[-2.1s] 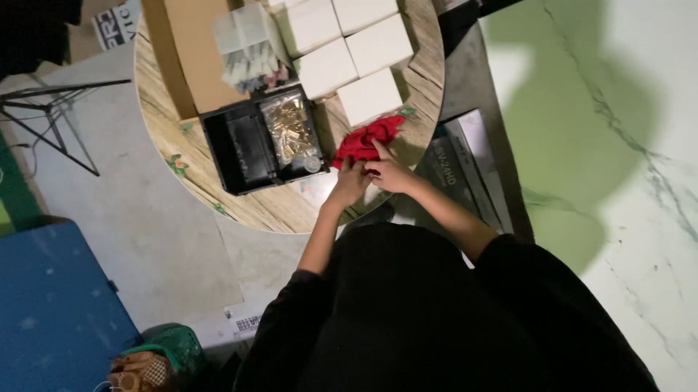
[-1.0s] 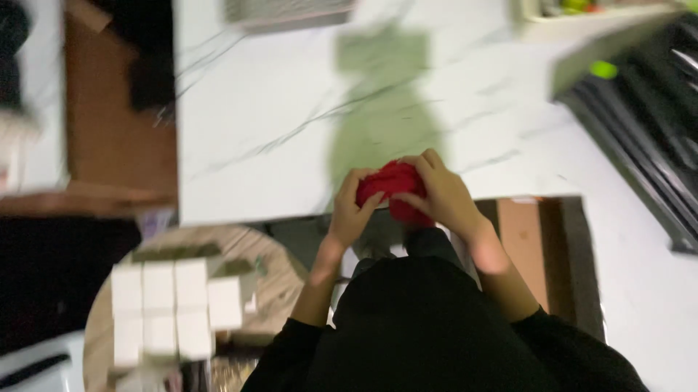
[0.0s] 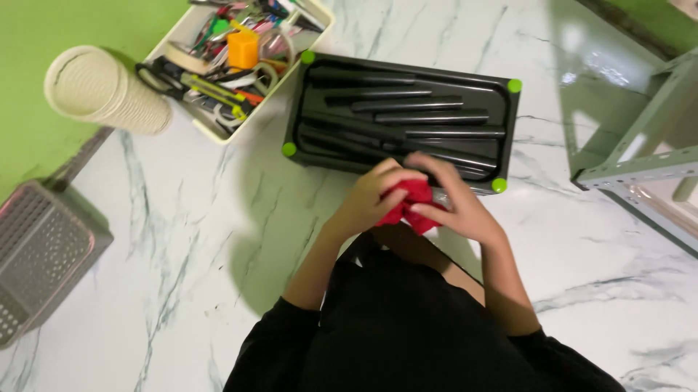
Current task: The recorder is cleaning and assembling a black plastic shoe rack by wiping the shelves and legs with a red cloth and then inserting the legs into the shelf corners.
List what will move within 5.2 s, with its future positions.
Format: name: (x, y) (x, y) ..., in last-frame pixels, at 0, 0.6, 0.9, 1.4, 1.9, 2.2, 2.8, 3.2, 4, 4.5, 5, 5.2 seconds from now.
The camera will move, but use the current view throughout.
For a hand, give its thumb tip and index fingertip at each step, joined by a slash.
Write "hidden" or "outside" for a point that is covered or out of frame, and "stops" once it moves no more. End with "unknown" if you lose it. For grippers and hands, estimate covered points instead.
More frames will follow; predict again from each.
red cloth: (408, 205) (438, 195) (453, 191) (412, 169) (424, 161) (434, 160) (421, 154) (408, 164) (352, 210) (357, 221) (328, 205) (318, 211)
black plastic tube leg: (347, 148) (370, 151) (379, 125) (433, 146) (432, 178) (436, 182) (404, 182) (419, 169) (352, 141) (311, 178) (309, 201) (297, 221)
left hand: (404, 192)/(418, 177) (356, 154)/(362, 134) (370, 146)/(364, 123) (422, 199)/(426, 169) (420, 213)/(427, 199) (416, 212)/(429, 226) (401, 204)/(383, 165) (399, 242)/(393, 195) (354, 231)/(311, 184) (327, 204)/(321, 185) (307, 226)/(301, 201) (303, 232)/(316, 222)
right hand: (409, 206)/(415, 158) (484, 179)/(460, 159) (463, 175)/(451, 154) (429, 148)/(433, 125) (468, 128)/(431, 115) (470, 120)/(438, 107) (437, 148)/(434, 131) (442, 136)/(412, 131) (359, 182)/(338, 178) (345, 195)/(332, 183) (325, 200)/(325, 174) (304, 195)/(287, 188)

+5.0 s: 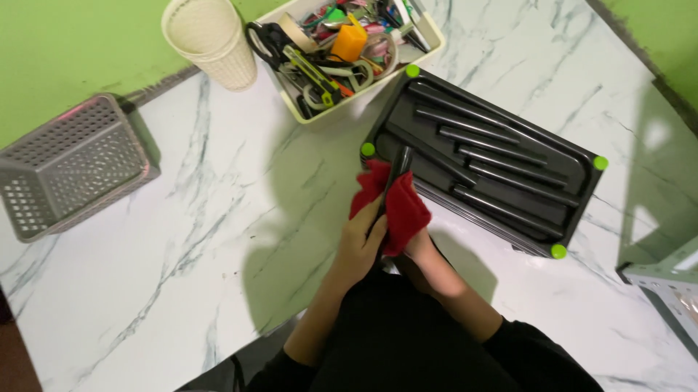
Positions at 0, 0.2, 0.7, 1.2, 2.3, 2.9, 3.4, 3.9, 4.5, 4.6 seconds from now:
red cloth: (395, 207) (396, 208) (430, 201) (463, 221) (450, 201) (379, 221) (351, 234) (332, 247) (351, 245) (360, 245)
black plastic tube leg: (392, 196) (376, 211) (335, 167) (326, 171) stops
black plastic tube leg: (431, 156) (431, 156) (431, 156) (442, 159) (426, 233) (405, 215) (344, 210) (318, 186) (312, 161) (305, 168)
left hand: (382, 218)/(382, 194) (369, 224)/(380, 218) (335, 183)/(322, 168) (410, 157)/(420, 134) (413, 242)/(422, 249) (352, 220)/(366, 220) (334, 212)/(338, 193) (317, 174)/(322, 172) (323, 166)/(311, 150) (330, 166)/(322, 150)
right hand: (396, 201)/(400, 177) (390, 189)/(371, 177) (458, 192)/(445, 178) (503, 221)/(484, 203) (491, 181)/(466, 170) (391, 213)/(397, 201) (370, 206)/(352, 218) (348, 217)/(330, 211) (388, 227)/(366, 227) (403, 230)/(376, 224)

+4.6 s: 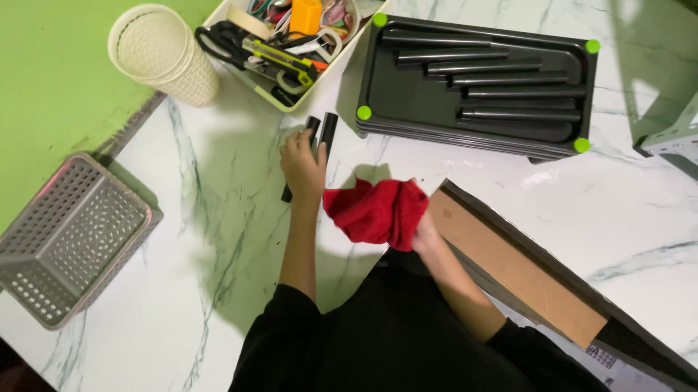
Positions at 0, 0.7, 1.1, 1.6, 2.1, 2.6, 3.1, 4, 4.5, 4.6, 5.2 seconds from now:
red cloth: (378, 212) (465, 194) (482, 189) (470, 158) (463, 158) (426, 178) (406, 198) (390, 201) (412, 189) (438, 172) (514, 153)
black plastic tube leg: (302, 152) (318, 144) stops
black plastic tube leg: (519, 114) (525, 113) (525, 147) (451, 189) (438, 188) (448, 159) (389, 149) (296, 138) (300, 147) (306, 148) (306, 148)
black plastic tube leg: (523, 93) (523, 93) (523, 93) (523, 93) (523, 93) (523, 93) (523, 93) (523, 93) (523, 93) (523, 93) (540, 82)
left hand: (323, 146)/(310, 132) (477, 125)/(486, 103) (478, 177)/(472, 159) (434, 214)/(439, 213) (423, 208)/(425, 206) (430, 221)/(415, 200) (399, 203)/(373, 162) (317, 155)/(291, 136) (325, 147)/(308, 128) (356, 121)/(347, 105) (490, 100)/(500, 80)
right hand: (415, 183)/(387, 187) (500, 190)/(486, 174) (497, 179)/(479, 160) (500, 148)/(482, 139) (492, 139)/(471, 131) (450, 163)/(442, 155) (401, 176)/(381, 173) (393, 169)/(372, 183) (415, 152)/(394, 155) (451, 133)/(427, 144) (539, 127)/(515, 116)

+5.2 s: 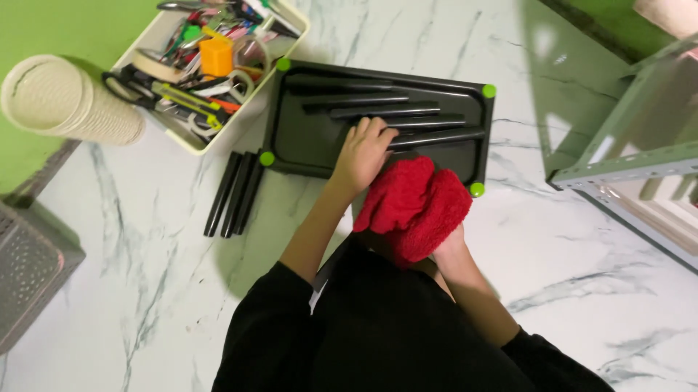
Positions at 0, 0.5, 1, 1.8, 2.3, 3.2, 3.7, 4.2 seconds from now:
red cloth: (414, 207) (426, 173) (421, 149) (293, 241) (299, 253) (351, 228) (417, 194) (411, 166)
black plastic tube leg: (432, 138) (441, 155) (397, 189) (271, 185) (231, 207) (223, 190) stops
black plastic tube leg: (417, 123) (417, 123) (417, 123) (417, 123) (417, 123) (417, 123) (427, 120) (404, 171)
left hand: (388, 153)/(395, 134) (420, 195)/(412, 171) (371, 214)/(379, 216) (307, 258)/(275, 253) (255, 235)/(249, 223) (300, 183)/(294, 166) (390, 145)/(386, 129) (392, 207)/(377, 209)
right hand: (436, 182)/(415, 169) (454, 161)/(434, 146) (453, 121)/(432, 110) (287, 228)/(275, 217) (287, 233)/(286, 251) (370, 192)/(334, 195) (421, 195)/(422, 176) (435, 141)/(412, 135)

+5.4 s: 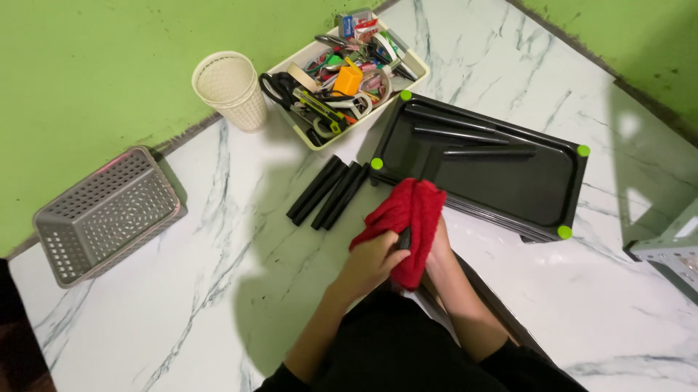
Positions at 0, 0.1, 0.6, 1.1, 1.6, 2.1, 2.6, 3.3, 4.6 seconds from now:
red cloth: (406, 223) (404, 222) (374, 253) (366, 248) (363, 242) (409, 232) (483, 213) (462, 175) (374, 226)
black plastic tube leg: (418, 207) (410, 207) (355, 194) (323, 171) (312, 162) (316, 173) stops
black plastic tube leg: (485, 154) (485, 154) (485, 154) (485, 154) (485, 154) (485, 154) (493, 147) (442, 206) (304, 176)
left hand: (408, 252)/(393, 249) (404, 254)/(380, 251) (366, 218)/(364, 208) (319, 190)/(310, 173) (313, 188)/(301, 165) (382, 164)/(383, 152) (465, 160)/(457, 151) (434, 224)/(436, 241) (301, 184)/(299, 179)
right hand: (427, 194)/(414, 190) (417, 198)/(402, 195) (374, 220)/(360, 218) (373, 220)/(359, 226) (379, 207)/(360, 213) (444, 205)/(421, 196) (477, 207)/(491, 187) (487, 149)/(474, 151) (358, 213)/(361, 221)

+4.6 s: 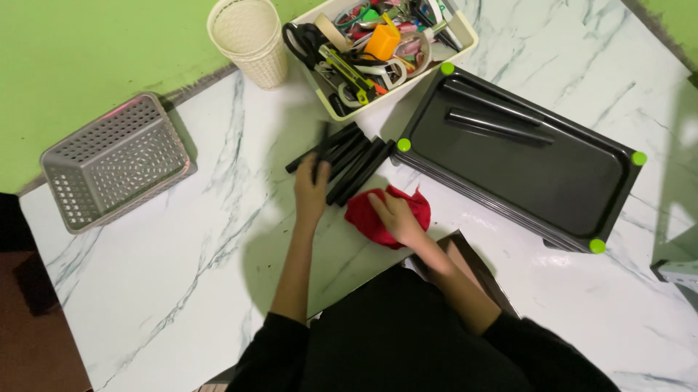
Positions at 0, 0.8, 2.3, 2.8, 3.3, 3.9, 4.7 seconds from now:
red cloth: (388, 215) (429, 201) (496, 177) (435, 185) (398, 210) (379, 237) (470, 198)
black plastic tube leg: (499, 127) (499, 127) (478, 196) (443, 189) (410, 162) (360, 170) hidden
left hand: (317, 162)/(316, 156) (421, 188)/(418, 174) (476, 212)/(473, 192) (432, 216)/(432, 200) (400, 232)/(380, 211) (366, 189)/(366, 185) (415, 144)/(417, 126)
right hand: (373, 199)/(375, 207) (432, 218)/(435, 184) (534, 142)/(528, 136) (460, 159)/(450, 158) (405, 190)/(394, 187) (380, 215)/(376, 215) (505, 185)/(486, 174)

